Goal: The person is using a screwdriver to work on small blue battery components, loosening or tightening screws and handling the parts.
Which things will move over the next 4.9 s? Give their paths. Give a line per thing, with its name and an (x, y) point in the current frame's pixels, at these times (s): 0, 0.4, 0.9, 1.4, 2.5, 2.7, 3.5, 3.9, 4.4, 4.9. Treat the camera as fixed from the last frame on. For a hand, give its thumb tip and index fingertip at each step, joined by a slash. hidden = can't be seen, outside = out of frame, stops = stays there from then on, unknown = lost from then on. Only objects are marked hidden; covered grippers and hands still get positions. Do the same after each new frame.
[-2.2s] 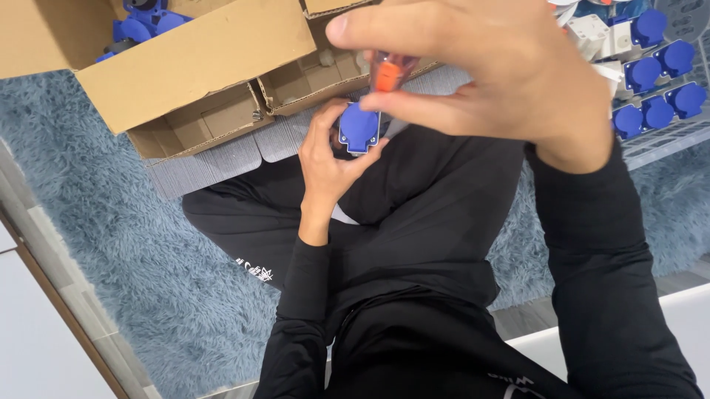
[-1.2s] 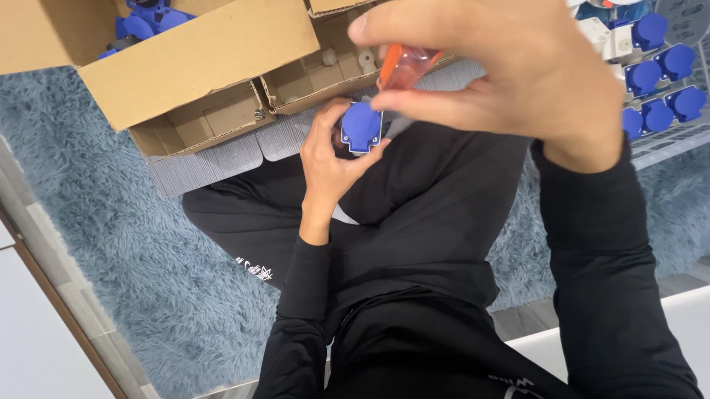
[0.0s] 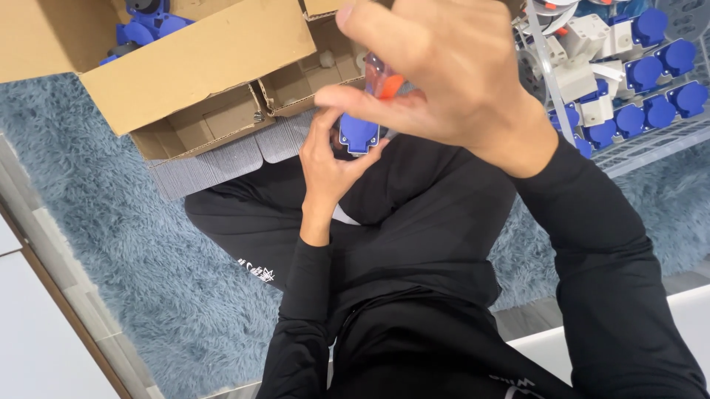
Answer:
orange-handled screwdriver: (383, 81) (375, 72) (384, 72) (379, 69) (396, 61) (392, 73) (395, 73) (381, 84) (392, 79) (394, 82)
right hand: (316, 76)/(343, 23) (381, 96)/(334, 19) (331, 78)/(340, 14) (382, 99)/(337, 34) (365, 85)/(368, 14) (329, 70)/(359, 24) (366, 90)/(360, 40) (311, 105)/(345, 26) (364, 98)/(359, 45) (348, 98)/(356, 41)

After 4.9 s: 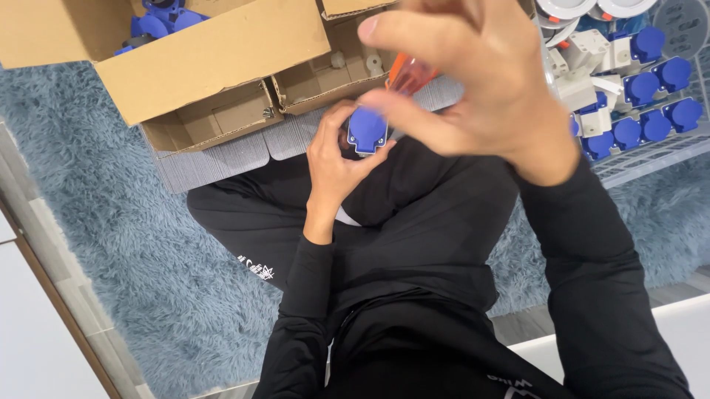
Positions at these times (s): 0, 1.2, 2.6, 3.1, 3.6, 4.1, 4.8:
orange-handled screwdriver: (408, 76) (453, 61) (432, 73) (444, 57) (423, 71) (404, 87) (398, 90)
right hand: (362, 92)/(374, 34) (406, 93)/(379, 21) (364, 78)/(365, 35) (400, 95)/(363, 9) (363, 84)/(374, 27) (441, 91)/(371, 39) (357, 64)/(379, 22)

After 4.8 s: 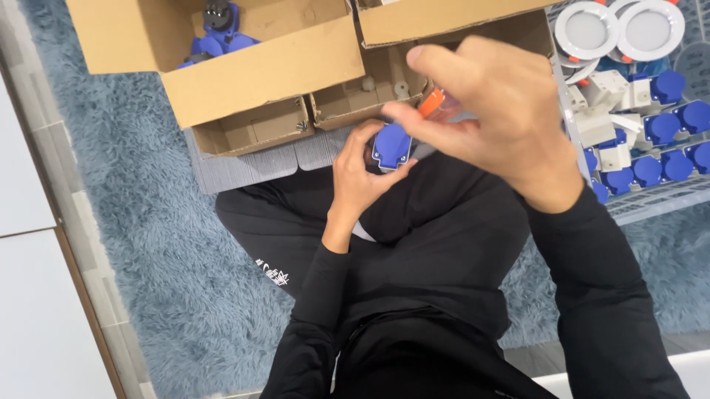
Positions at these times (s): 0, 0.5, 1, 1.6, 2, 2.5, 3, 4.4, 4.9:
orange-handled screwdriver: (434, 105) (436, 125) (451, 117) (459, 265) (413, 290) stops
white socket box with blue lid: (392, 146) (392, 146) (390, 147) (393, 153) (394, 177) (406, 192) (400, 187) (408, 200) (400, 206)
left hand: (409, 160)/(382, 127) (410, 161)/(382, 129) (410, 161)/(381, 129) (413, 167)/(386, 134) (414, 191)/(389, 153) (417, 204)/(405, 170) (406, 211)/(378, 167) (410, 226)/(397, 182) (407, 221)/(398, 181)
right hand: (393, 87)/(417, 54) (451, 141)/(412, 104) (404, 109)/(433, 84) (427, 255)/(435, 252) (423, 204)/(424, 187) (423, 197)/(417, 169) (409, 210)/(426, 170) (437, 212)/(420, 166) (409, 229)/(408, 192)

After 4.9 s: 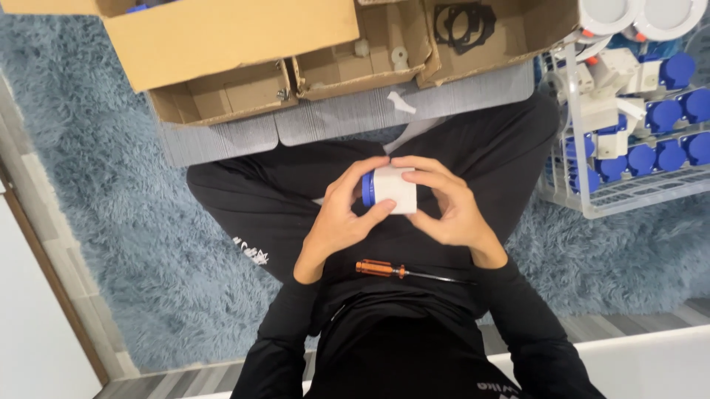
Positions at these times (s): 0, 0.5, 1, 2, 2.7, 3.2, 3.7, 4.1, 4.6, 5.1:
white socket box with blue lid: (389, 190) (385, 182) (392, 184) (383, 173) (383, 178) (380, 190) (385, 186) (393, 186) (395, 178) (394, 180)
left hand: (396, 206)/(388, 160) (404, 220)/(378, 146) (406, 213)/(388, 163) (403, 205)/(381, 160) (376, 195)/(359, 149) (394, 219)/(365, 149) (395, 217)/(370, 167) (389, 223)/(368, 155) (396, 207)/(384, 179) (378, 200)/(363, 148)
right hand: (398, 214)/(399, 174) (397, 204)/(400, 152) (418, 187)/(403, 142) (404, 215)/(404, 138) (392, 207)/(389, 169) (386, 214)/(390, 161) (399, 208)/(394, 152) (397, 205)/(397, 171) (395, 203)/(400, 146) (397, 200)/(391, 177)

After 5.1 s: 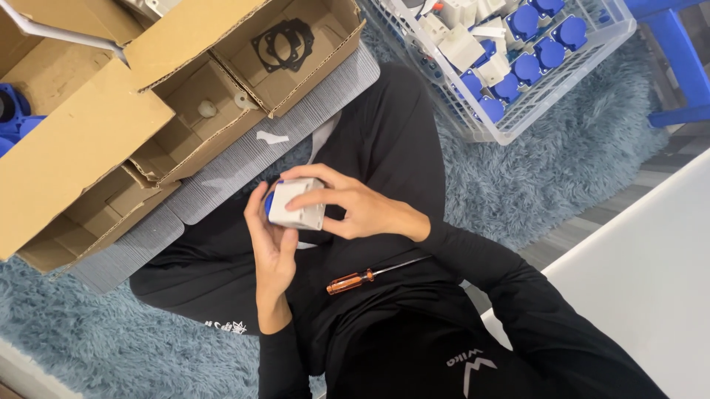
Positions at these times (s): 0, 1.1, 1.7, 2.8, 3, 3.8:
white socket box with blue lid: (295, 204) (302, 197) (470, 35) outside stops
left hand: (293, 228)/(261, 184) (319, 222)/(287, 194) (379, 188)/(372, 159) (373, 127)/(376, 117) (380, 128)/(385, 120) (363, 113)/(364, 110)
right hand: (309, 220)/(287, 205) (317, 220)/(301, 158) (463, 76)/(498, 19) (394, 77)/(419, 45) (388, 74)/(410, 45) (389, 90)/(401, 62)

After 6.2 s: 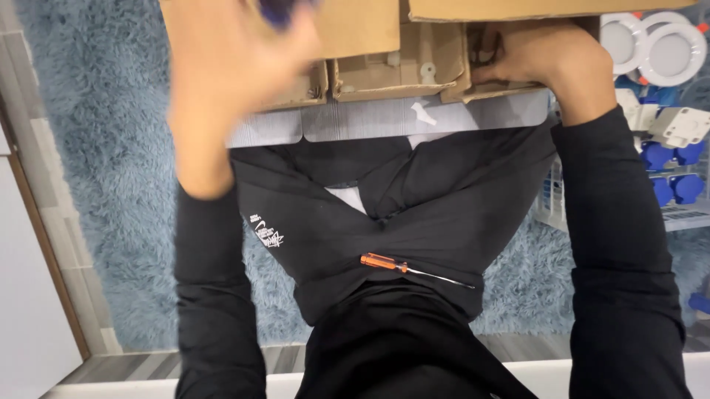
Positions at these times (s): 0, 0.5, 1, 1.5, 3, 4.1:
blue socket insert with black back: hidden (374, 128) (380, 122) (384, 115) (384, 119) (388, 122)
black rubber gasket: hidden (486, 52) (459, 116) (396, 152) (385, 116) (389, 125)
right hand: (481, 78)/(496, 55) (513, 57)/(511, 49) (490, 121)/(503, 112) (411, 135)/(420, 125) (399, 124)/(397, 120) (405, 130)/(399, 131)

